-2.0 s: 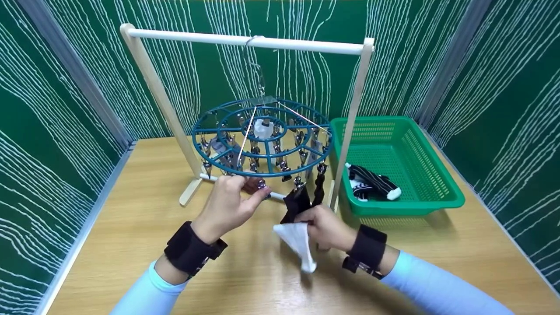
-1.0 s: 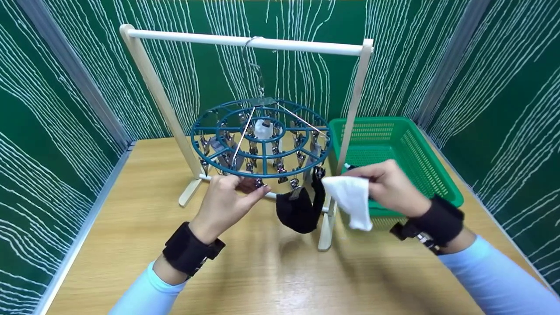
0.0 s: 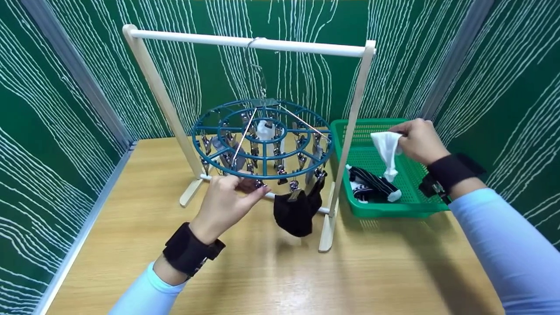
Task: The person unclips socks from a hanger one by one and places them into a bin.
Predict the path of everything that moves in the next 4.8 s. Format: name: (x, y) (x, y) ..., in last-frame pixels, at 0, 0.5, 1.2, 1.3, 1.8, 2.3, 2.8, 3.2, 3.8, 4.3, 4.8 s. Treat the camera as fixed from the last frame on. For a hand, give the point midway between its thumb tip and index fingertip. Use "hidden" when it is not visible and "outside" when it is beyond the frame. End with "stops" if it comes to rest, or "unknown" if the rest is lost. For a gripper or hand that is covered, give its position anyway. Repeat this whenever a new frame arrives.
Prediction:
white sock: (387, 151) (382, 183) (371, 193) (371, 193) (374, 190) stops
left hand: (276, 188) (277, 188) (278, 189) (278, 188) (276, 187) (276, 187) (276, 187) (277, 187) (269, 192) (271, 179) (274, 176)
right hand: (403, 135) (399, 159) (380, 184) (379, 184) (373, 170) (371, 156) (362, 163) (338, 166) (324, 164) (321, 164) (318, 166)

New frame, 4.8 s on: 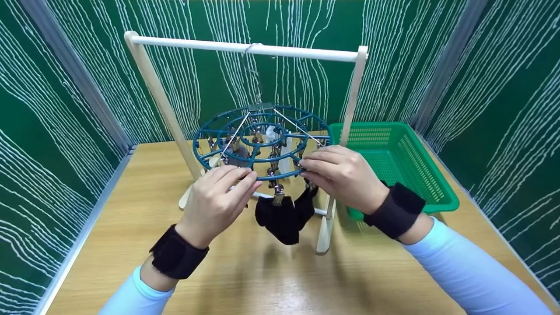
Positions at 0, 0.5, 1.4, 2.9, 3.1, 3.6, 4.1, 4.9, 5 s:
black sock: (277, 219) (277, 219) (277, 219) (270, 219) (270, 217) (270, 218) (268, 220) (274, 236) (289, 232)
left hand: (270, 177) (258, 171) (278, 187) stops
right hand: (314, 167) (318, 159) (316, 162) (300, 222) (298, 218) (288, 225) (287, 223) (296, 222) (300, 220)

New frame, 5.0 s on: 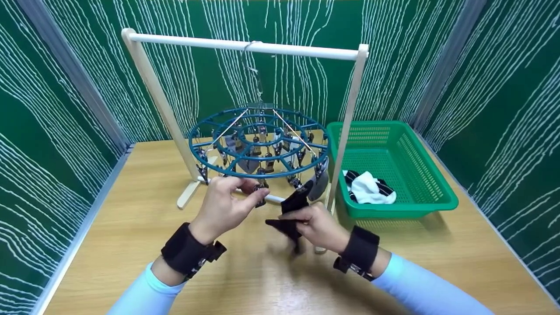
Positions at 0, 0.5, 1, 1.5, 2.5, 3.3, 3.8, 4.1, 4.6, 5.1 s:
black sock: (288, 231) (313, 221) (346, 194) (372, 165) (368, 182) stops
left hand: (277, 190) (274, 190) (274, 189) (274, 189) (274, 189) (274, 189) (270, 188) (268, 187) (263, 185) (257, 183)
right hand: (299, 219) (324, 206) (357, 180) (386, 150) (379, 168) (365, 177) (356, 157) (353, 160) (324, 161) (313, 167)

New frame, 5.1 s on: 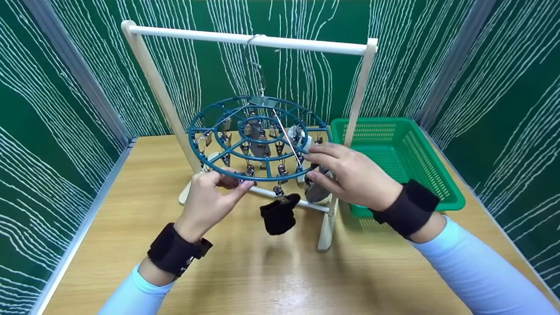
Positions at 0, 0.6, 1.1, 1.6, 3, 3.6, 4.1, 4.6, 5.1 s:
left hand: (260, 181) (250, 185) (256, 174) (251, 172) (283, 191) (282, 187) stops
right hand: (318, 165) (317, 166) (315, 166) (316, 165) (327, 179) (297, 210) (285, 217) (288, 213) (294, 217)

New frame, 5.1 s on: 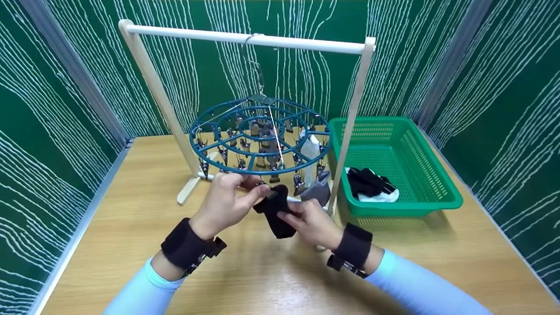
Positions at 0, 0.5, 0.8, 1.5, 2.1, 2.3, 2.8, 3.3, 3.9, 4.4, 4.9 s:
black sock: (277, 213) (289, 224) (304, 222) (358, 178) (366, 155) (362, 159) (359, 173) (359, 178) (377, 180) stops
left hand: (277, 185) (274, 184) (274, 186) (271, 184) (273, 184) (273, 184) (274, 184) (272, 184) (270, 184) (266, 182) (263, 180)
right hand: (293, 217) (304, 216) (317, 210) (372, 169) (382, 144) (381, 150) (377, 167) (375, 175) (370, 152) (367, 146) (330, 168)

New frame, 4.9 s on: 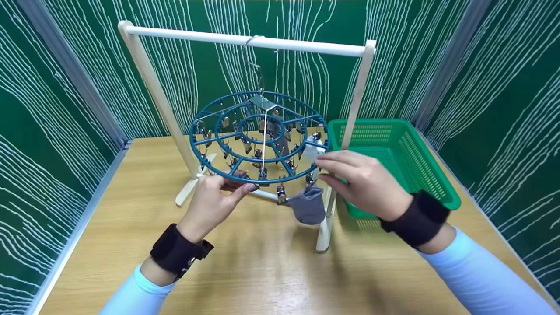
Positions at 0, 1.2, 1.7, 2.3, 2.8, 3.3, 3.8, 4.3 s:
gray sock: (307, 207) (307, 207) (307, 207) (307, 207) (307, 207) (307, 207) (307, 207) (284, 219)
left hand: (263, 182) (255, 186) (283, 178) (277, 174) (257, 171) (267, 184) (286, 190) (289, 189)
right hand: (330, 170) (322, 166) (317, 168) (306, 173) (313, 168) stops

